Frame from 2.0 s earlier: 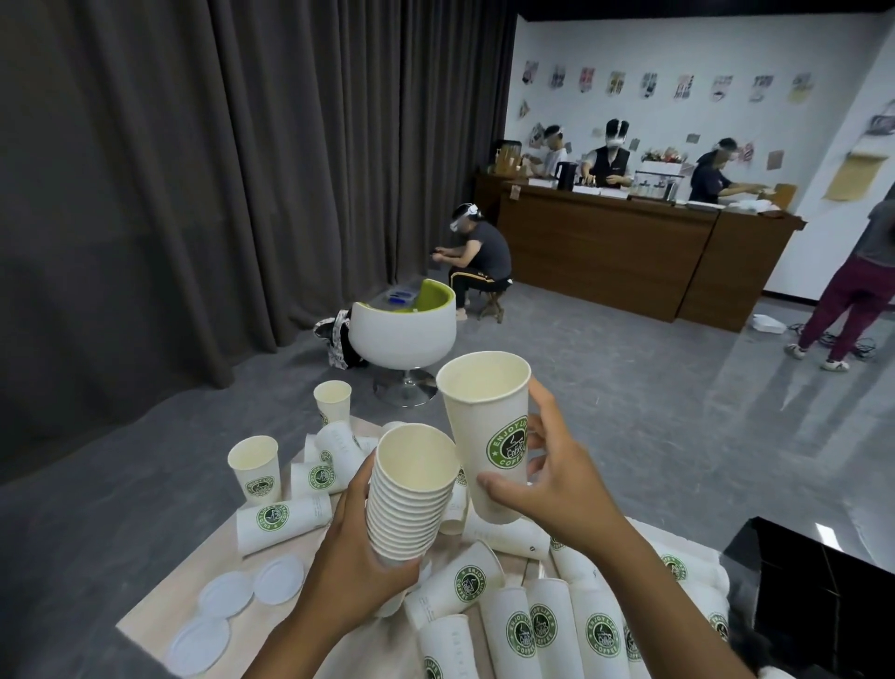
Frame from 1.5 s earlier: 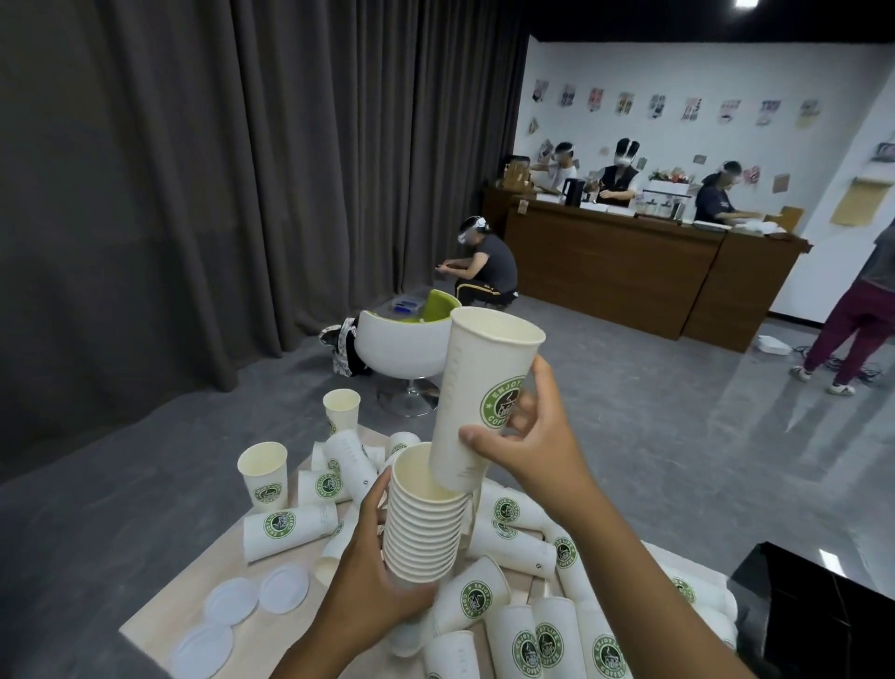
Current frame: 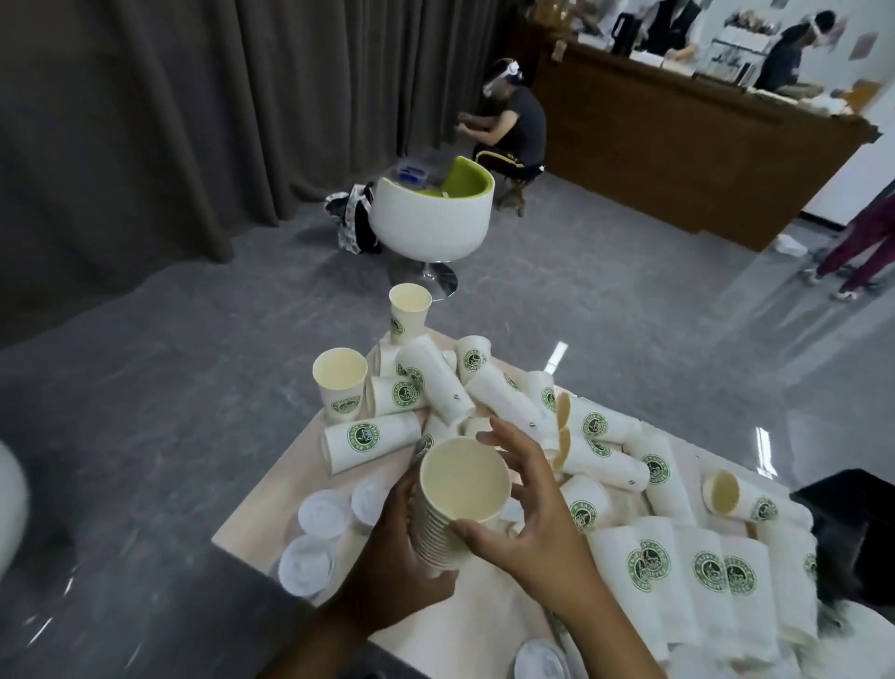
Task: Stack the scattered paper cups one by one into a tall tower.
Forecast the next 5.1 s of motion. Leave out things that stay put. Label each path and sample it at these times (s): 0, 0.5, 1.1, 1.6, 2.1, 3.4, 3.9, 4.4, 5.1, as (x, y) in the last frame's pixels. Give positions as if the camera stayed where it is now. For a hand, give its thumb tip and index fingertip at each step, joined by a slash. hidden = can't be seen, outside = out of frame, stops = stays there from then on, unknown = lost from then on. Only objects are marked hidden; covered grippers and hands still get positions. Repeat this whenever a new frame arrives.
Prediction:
stack of nested paper cups: (447, 515) (468, 525) (465, 504) (342, 447) (257, 391) (465, 398) (451, 403) (408, 366) (445, 371)
white paper cup with green logo: (463, 487) (481, 505) hidden hidden hidden hidden hidden hidden hidden
white paper cup with green logo: (341, 384) (341, 384) (341, 384) (341, 384) (344, 373) (478, 346) hidden hidden hidden
white paper cup with green logo: (509, 403) (509, 403) (509, 403) (509, 403) (509, 403) (509, 403) (509, 403) (499, 385) (561, 339)
left hand: (466, 565)/(436, 465) (472, 565)/(440, 472) (484, 552)/(453, 459) (379, 505)/(324, 428) (301, 444)/(224, 364) (495, 452)/(439, 351) (483, 453)/(425, 379) (448, 417)/(383, 353) (468, 425)/(422, 346)
right hand: (455, 529)/(491, 429) (483, 544)/(513, 444) (538, 424)/(542, 376) (369, 386)/(373, 343) (342, 389)/(347, 380) (499, 381)/(504, 370) (550, 429)/(557, 380) (495, 406)/(503, 362) (547, 359)/(582, 300)

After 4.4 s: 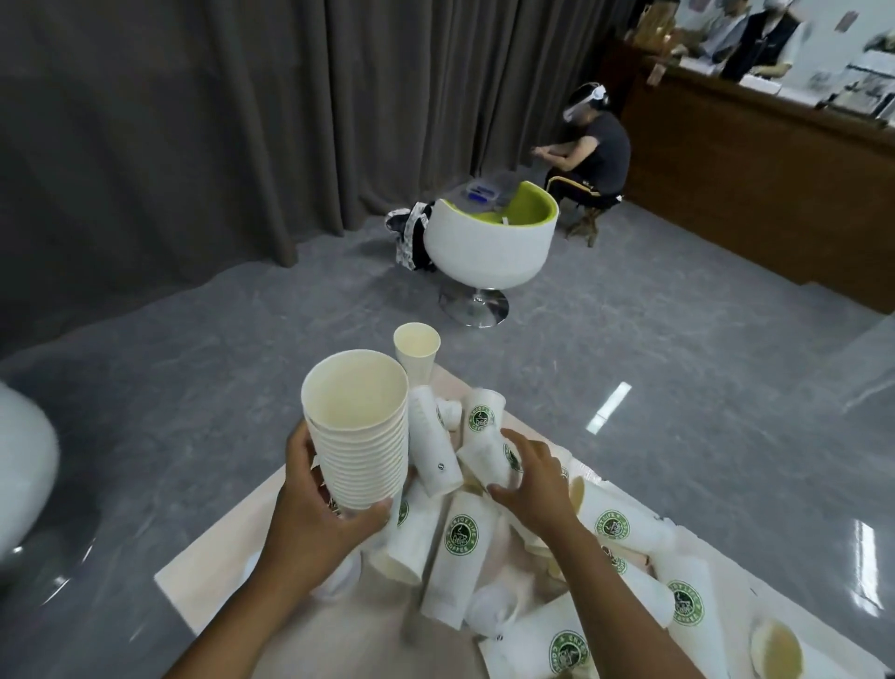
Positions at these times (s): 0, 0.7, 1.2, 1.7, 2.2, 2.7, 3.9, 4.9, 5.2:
stack of nested paper cups: (358, 441) (394, 457) (486, 561) (513, 658) (495, 614) (289, 530) (270, 359) (442, 410) (481, 427)
white paper cup with green logo: (491, 462) (555, 436) (806, 477) (670, 587) outside hidden hidden hidden hidden
white paper cup with green logo: (432, 441) (432, 441) (432, 441) (432, 441) (432, 441) (432, 441) (462, 425) (630, 275) (605, 261)
left hand: (394, 512)/(330, 421) (415, 528)/(365, 427) (497, 650)/(455, 504) outside/(490, 569) outside/(454, 553) (334, 639)/(268, 499) (291, 439)/(258, 351) (450, 480)/(426, 379) (480, 513)/(463, 400)
right hand: (481, 488)/(502, 433) (535, 458)/(591, 389) (744, 537)/outside (582, 654)/(798, 491) outside/(618, 534) (512, 528)/(546, 466) (437, 439)/(485, 405) (596, 305)/(726, 215) (554, 303)/(692, 195)

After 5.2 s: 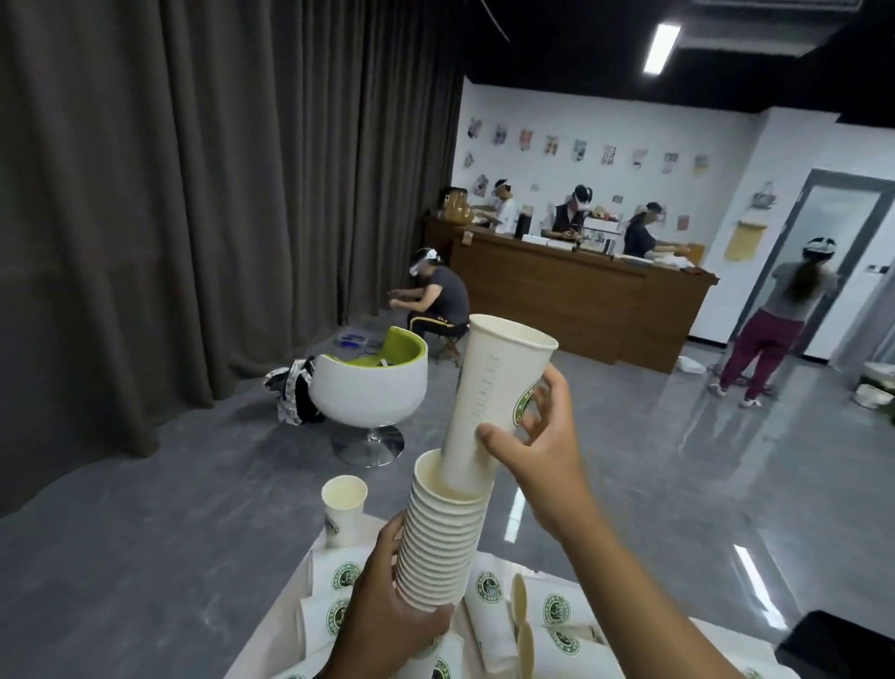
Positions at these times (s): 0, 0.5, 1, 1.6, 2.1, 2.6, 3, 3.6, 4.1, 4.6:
stack of nested paper cups: (441, 539) (399, 522) (288, 520) (225, 496) (234, 508) (241, 491) (304, 528) outside outside outside
white paper cup with green logo: (494, 403) (401, 463) hidden hidden hidden hidden hidden hidden hidden hidden
white paper cup with green logo: (344, 510) (344, 510) (344, 510) (344, 510) (337, 502) (355, 397) (363, 390) (470, 584) hidden hidden
left hand: (459, 612)/(421, 522) (405, 594)/(377, 507) (308, 593)/(272, 516) (253, 557)/(214, 503) (259, 567)/(216, 504) (257, 559)/(219, 486) (322, 610)/(273, 504) outside/(405, 669) outside outside
right hand: (476, 434)/(523, 360) (399, 484)/(456, 393) (416, 510)/(440, 466) (341, 517)/(355, 475) (336, 519)/(341, 511) (373, 389)/(379, 392) (402, 364)/(409, 369) (522, 629)/(517, 603) outside/(582, 648) outside/(469, 642)

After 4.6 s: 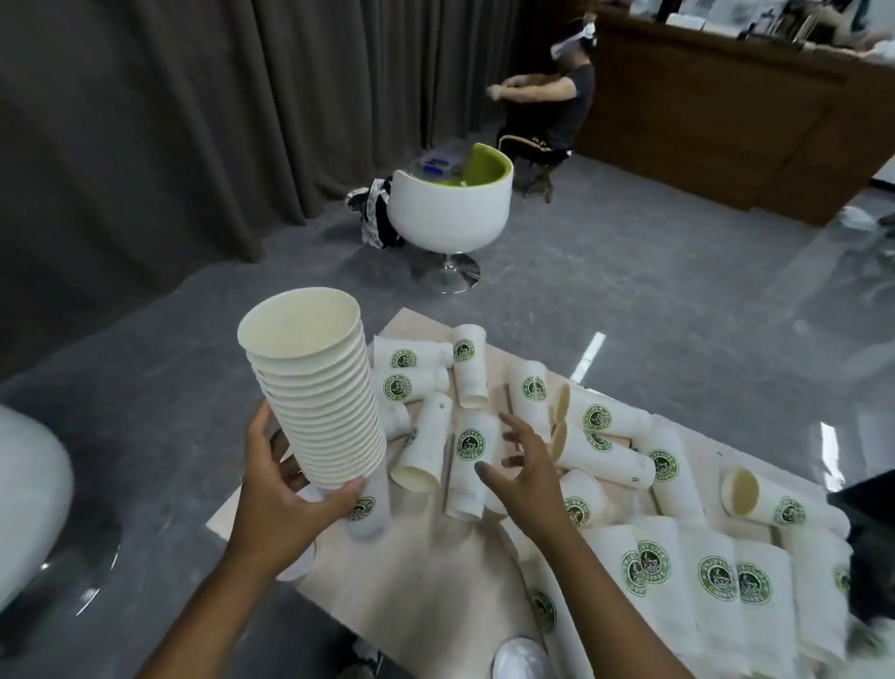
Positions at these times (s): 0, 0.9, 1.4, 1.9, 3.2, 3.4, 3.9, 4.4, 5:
stack of nested paper cups: (322, 403) (327, 346) (378, 365) (457, 459) (157, 434) (161, 408) (235, 400) (265, 384) (306, 361)
white paper cup with green logo: (471, 462) (485, 442) (539, 185) (572, 264) hidden hidden hidden hidden hidden
white paper cup with green logo: (424, 442) (424, 442) (424, 442) (424, 442) (424, 442) (424, 442) (424, 442) (439, 437) (514, 364)
left hand: (372, 497)/(296, 394) (350, 428)/(306, 340) (391, 450)/(348, 346) (481, 543)/(419, 422) (221, 517)/(138, 430) (221, 493)/(138, 408) (274, 485)/(221, 399) (297, 467)/(252, 383) (314, 452)/(292, 353)
right hand: (475, 467)/(498, 415) (459, 428)/(496, 381) (505, 197)/(625, 98) (539, 303)/(714, 143) (385, 501)/(413, 444) (390, 480)/(429, 439) (384, 470)/(444, 452) (402, 461)/(458, 453) (494, 394)/(568, 327)

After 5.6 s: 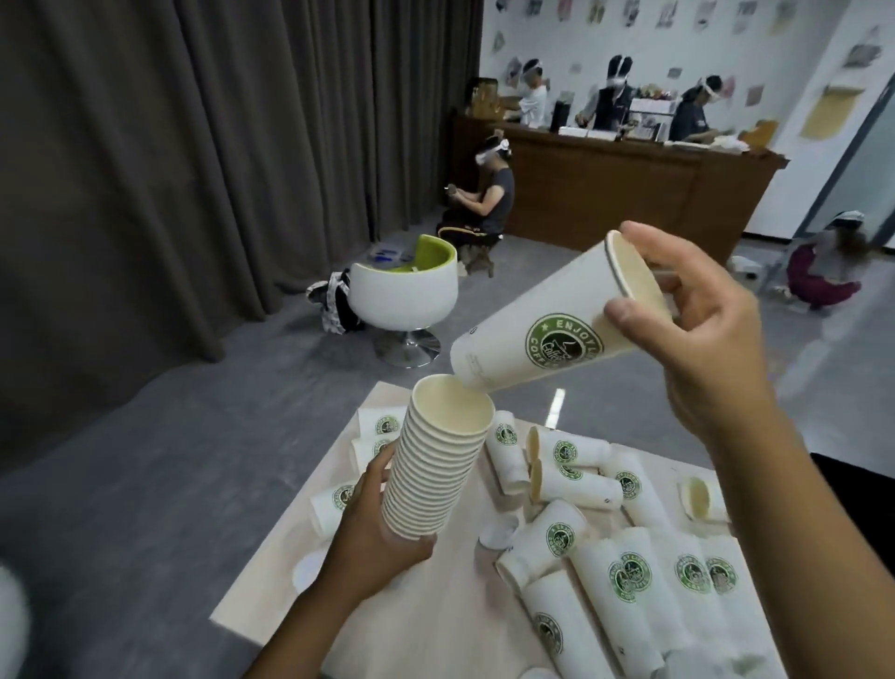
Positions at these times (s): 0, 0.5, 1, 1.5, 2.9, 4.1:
stack of nested paper cups: (434, 462) (465, 492) (422, 533) (461, 545) (511, 514) (499, 496)
white paper cup with green logo: (559, 322) (483, 425) hidden hidden hidden hidden
white paper cup with green logo: (565, 624) (565, 624) (565, 624) (567, 641) (624, 360) (505, 414)
left hand: (442, 541)/(407, 445) (485, 587)/(421, 475) (459, 625)/(392, 533) (490, 645)/(445, 545) (538, 595)/(480, 504) (524, 572)/(469, 486)
right hand: (611, 296)/(626, 229) (472, 472)/(461, 395) (533, 431)/(519, 393) (558, 634)/(573, 564) (626, 411)/(690, 322) (539, 433)/(543, 364)

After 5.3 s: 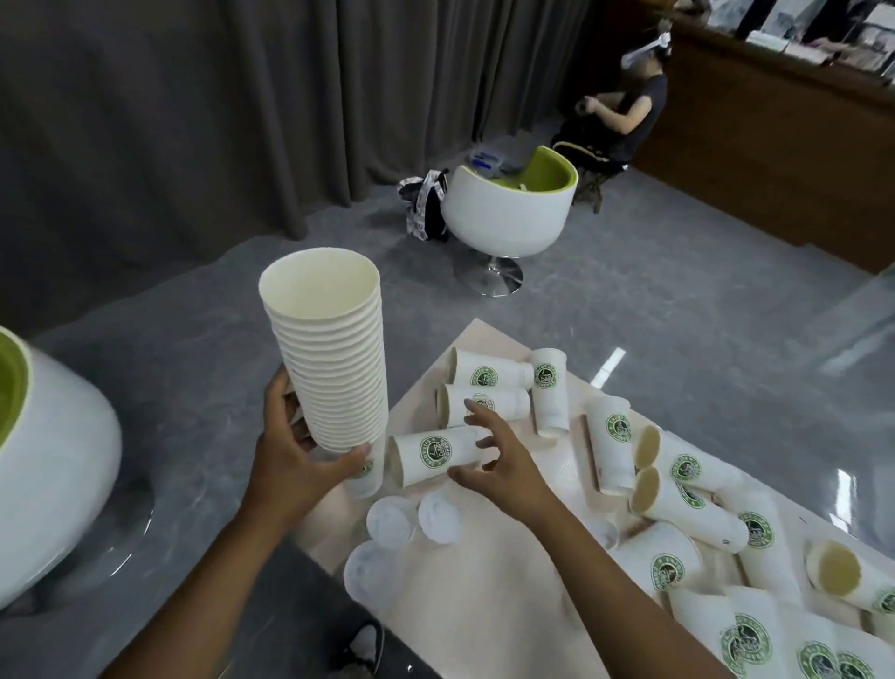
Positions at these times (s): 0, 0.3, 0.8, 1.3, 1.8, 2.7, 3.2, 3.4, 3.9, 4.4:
stack of nested paper cups: (333, 364) (322, 346) (320, 341) (331, 346) (436, 366) (636, 503) (611, 487) (524, 462) (383, 360) (337, 318)
white paper cup with green logo: (436, 452) (425, 454) (433, 459) (439, 448) (573, 374) (763, 366) (637, 395) hidden hidden hidden
left hand: (369, 460)/(312, 367) (349, 438)/(291, 346) (342, 430)/(293, 341) (353, 436)/(303, 343) (444, 459)/(410, 354) (641, 593)/(605, 472) (636, 629)/(568, 466) (549, 589)/(493, 450) (403, 462)/(349, 365) (361, 411)/(300, 321)
right hand: (449, 472)/(468, 404) (422, 473)/(423, 405) (424, 483)/(412, 428) (421, 475)/(435, 420) (546, 415)/(602, 352) (801, 448)/outside (705, 481)/(740, 395) (660, 459)/(715, 364) (488, 451)/(489, 386) (466, 439)/(441, 397)

